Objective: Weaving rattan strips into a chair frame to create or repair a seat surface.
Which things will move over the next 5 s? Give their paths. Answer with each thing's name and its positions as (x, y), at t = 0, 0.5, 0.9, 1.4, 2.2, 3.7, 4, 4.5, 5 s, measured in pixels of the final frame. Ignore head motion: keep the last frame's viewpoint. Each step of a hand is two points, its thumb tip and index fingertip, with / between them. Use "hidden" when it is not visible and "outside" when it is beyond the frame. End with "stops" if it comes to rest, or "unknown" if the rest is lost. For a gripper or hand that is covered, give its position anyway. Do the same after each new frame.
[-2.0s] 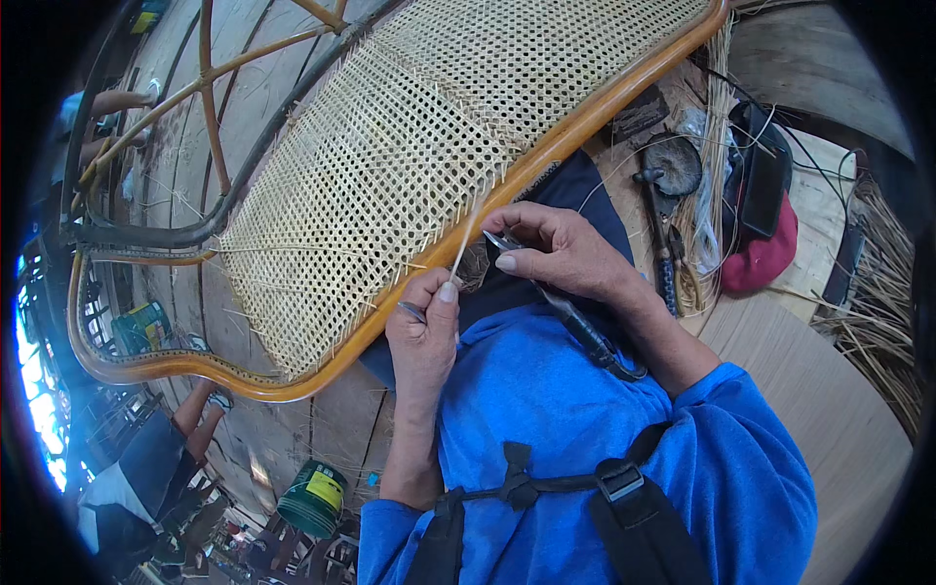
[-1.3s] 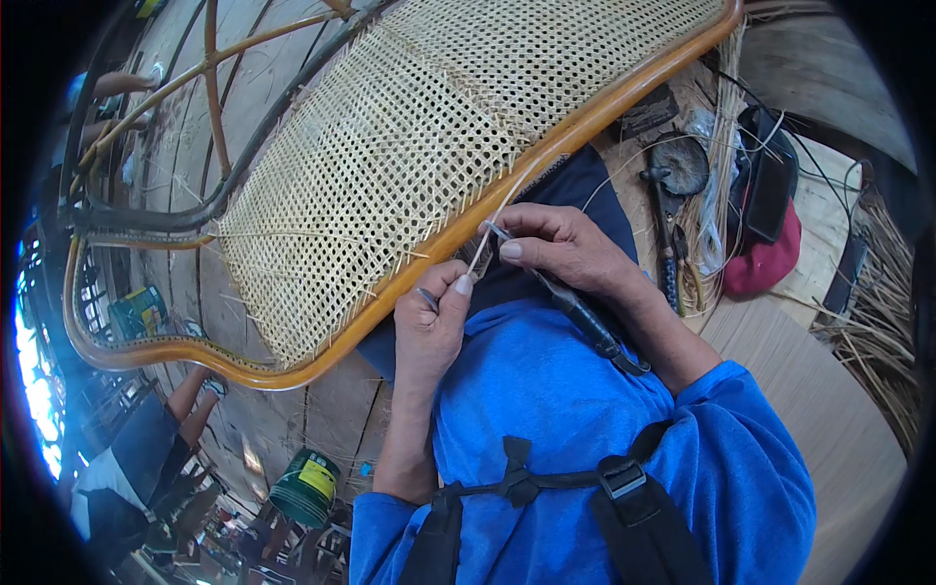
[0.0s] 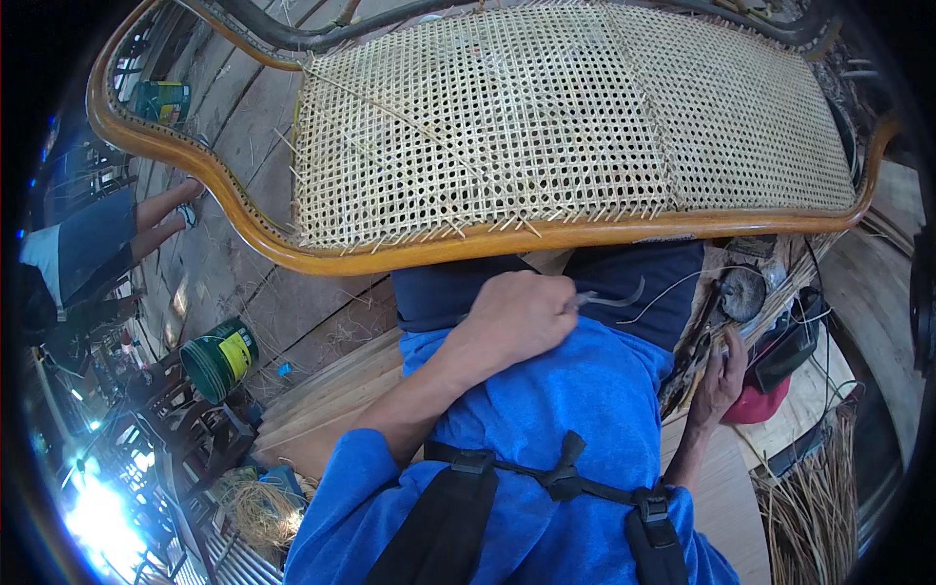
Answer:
black-handled curved metal weaving pick: (581, 300) (568, 302) (516, 169) (535, 146) (531, 151) (531, 150) (532, 149) stops
left hand: (572, 310)/(557, 307) (570, 307)/(555, 306) (514, 174)/(493, 181) (530, 148)/(507, 151) (529, 151)/(502, 159) (527, 151)/(496, 157) (534, 153)/(500, 158) (535, 150)/(505, 154) (535, 148)/(508, 151)
right hand: (714, 348)/(724, 330) (597, 306)/(591, 288) (646, 164)/(641, 160) (587, 137)/(594, 152) (587, 130)/(593, 144) (592, 123)/(604, 143) (594, 122)/(606, 142) (595, 122)/(603, 142) (587, 132)/(593, 143)

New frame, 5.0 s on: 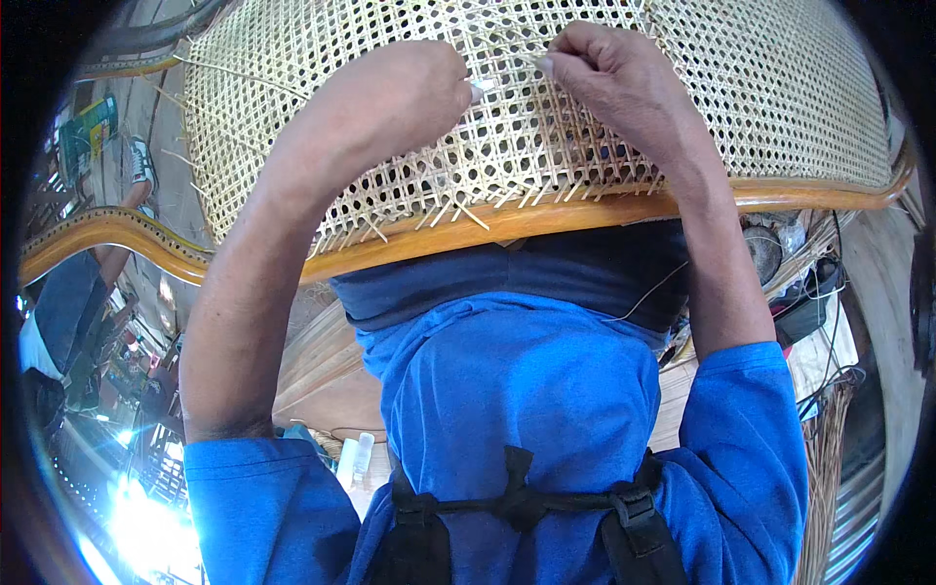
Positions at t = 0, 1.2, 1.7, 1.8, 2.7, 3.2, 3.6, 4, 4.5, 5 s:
black-handled curved metal weaving pick: (477, 86) (484, 80) (405, 196) (406, 197) (294, 169) (305, 122) (315, 141) (429, 130) (403, 171) (415, 151)
thin pale rattan strip: (524, 51) (496, 70) (455, 133) (457, 132) (493, 87) (505, 83) (499, 88) (465, 104) (455, 126) (504, 39)
left hand: (470, 88)/(433, 96) (476, 84)/(421, 105) (405, 197)/(369, 235) (403, 198)/(365, 236) (431, 110)/(413, 112) (459, 97)/(433, 94) (463, 96)/(427, 107) (422, 133)/(388, 148) (404, 179)/(376, 206) (458, 143)/(425, 196)
right hand: (548, 56)/(561, 69) (521, 56)/(525, 47) (531, 38)/(536, 36) (532, 35)/(535, 34) (507, 77)/(529, 69) (527, 78)/(533, 66) (509, 82)/(518, 67) (500, 75)/(490, 60) (530, 44)/(516, 39) (547, 27)/(552, 22)

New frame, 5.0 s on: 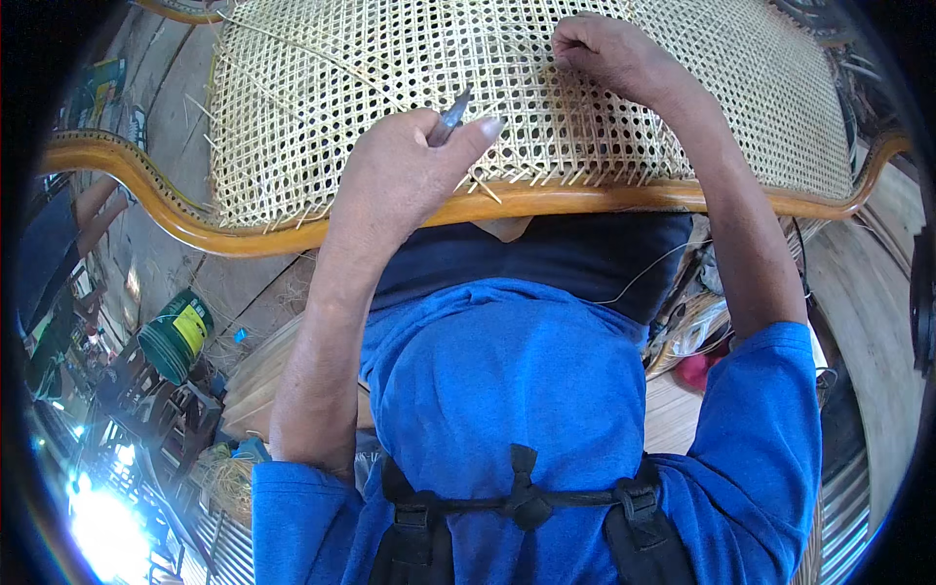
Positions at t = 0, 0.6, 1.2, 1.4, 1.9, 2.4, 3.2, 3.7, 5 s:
black-handled curved metal weaving pick: (443, 129) (414, 204) (464, 114) (323, 113) (336, 153) (342, 142) (400, 176) (462, 121) (409, 140)
thin pale rattan strip: (524, 56) (505, 58) (498, 94) (502, 94) (493, 111) (493, 105) (440, 146) (491, 110) (442, 123)
left hand: (486, 124)/(441, 174) (427, 200)/(415, 219) (444, 114)/(418, 120) (446, 109)/(429, 108) (460, 116)/(446, 122) (471, 111)/(445, 114) (400, 179)/(362, 204) (438, 122)/(414, 120) (403, 146)/(356, 160)
right hand: (561, 50)/(565, 47) (519, 47)/(517, 38) (511, 102)/(519, 92) (520, 102)/(521, 92) (510, 91)/(518, 89) (501, 86)/(515, 86) (471, 86)/(465, 87) (512, 103)/(522, 99) (461, 123)/(457, 110)

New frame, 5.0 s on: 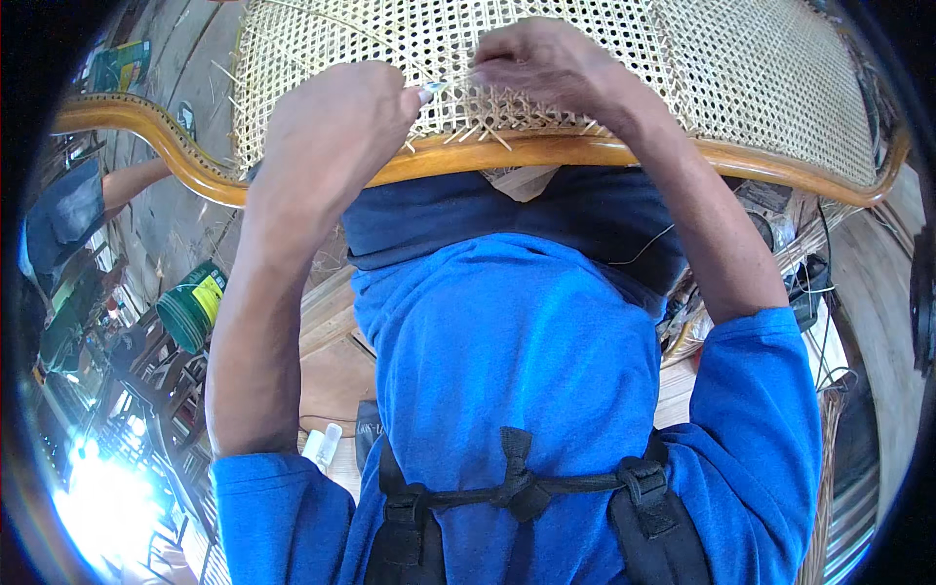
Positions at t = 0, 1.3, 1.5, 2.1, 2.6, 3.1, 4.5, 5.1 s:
black-handled curved metal weaving pick: (427, 91) (413, 145) (432, 116) (422, 100) (334, 110) (437, 134) (433, 96) (453, 122)
thin pale rattan strip: (461, 78) (456, 109) (448, 100) (469, 99) (489, 100) (455, 129) (460, 104) (464, 117)
left hand: (421, 95)/(375, 110) (415, 145)/(375, 172) (428, 120)/(382, 149) (407, 103)/(379, 118) (447, 104)/(433, 107) (428, 130)/(392, 142) (422, 116)/(392, 124) (414, 122)/(408, 124)
right hand: (479, 79)/(477, 70) (500, 64)/(503, 61) (456, 81)/(453, 73) (477, 102)/(495, 96) (500, 97)/(512, 95) (474, 99)/(480, 80) (477, 108)/(484, 105) (469, 113)/(481, 107)

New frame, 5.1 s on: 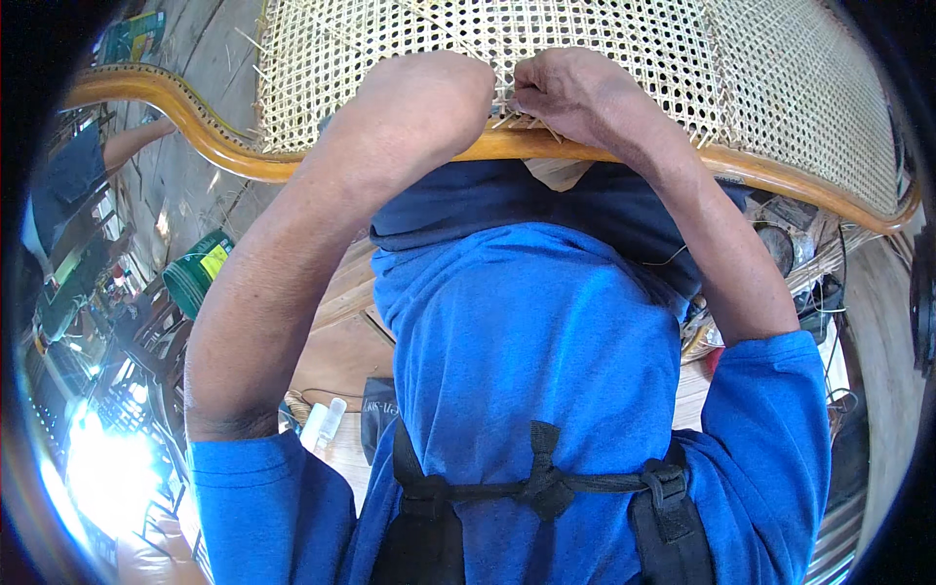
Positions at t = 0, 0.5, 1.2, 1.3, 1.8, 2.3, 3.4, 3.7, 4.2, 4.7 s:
black-handled curved metal weaving pick: (496, 107) (497, 109) (457, 119) (453, 130) (454, 117) (463, 133) (552, 12) (560, 15) (577, 20) (624, 73)
thin pale rattan strip: (507, 102) (506, 104) (484, 115) (491, 118) (526, 110) (526, 110) hidden hidden hidden hidden
left hand: (455, 104)/(448, 105) (474, 114)/(452, 112) (451, 114)/(396, 122) (456, 131)/(393, 150) (478, 126)/(441, 138) (480, 132)/(455, 146) (550, 15)/(517, 15) (555, 27)/(534, 22) (565, 35)/(543, 29) outside/(623, 4)
right hand: (512, 99)/(522, 93) (520, 99)/(531, 95) (500, 95)/(502, 74) (502, 91)/(507, 76) (631, 19)/(619, 7) (609, 22)/(609, 20) (601, 26)/(596, 25) (605, 25)/(600, 22) (608, 25)/(598, 20) (632, 12)/(593, 29)

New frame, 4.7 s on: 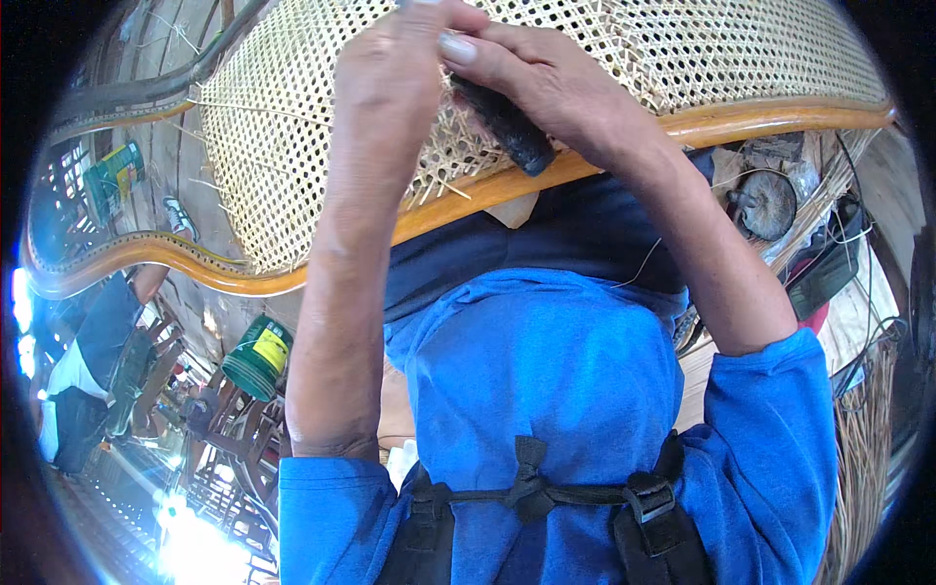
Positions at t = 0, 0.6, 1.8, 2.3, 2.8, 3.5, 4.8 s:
black-handled curved metal weaving pick: (490, 105) (555, 122) (549, 118) (520, 104) (504, 22) (459, 38) (736, 130)
left hand: outside/(467, 21) (453, 97)/(419, 53) (449, 93)/(416, 52) (465, 95)/(429, 49) (461, 70)/(452, 65) (449, 79)/(445, 85) (426, 61)/(414, 76)
right hand: (444, 48)/(445, 72) (527, 105)/(553, 135) (527, 90)/(554, 114) (528, 123)/(547, 124) (512, 37)/(527, 37) (478, 42)/(479, 39) (711, 118)/(712, 119)

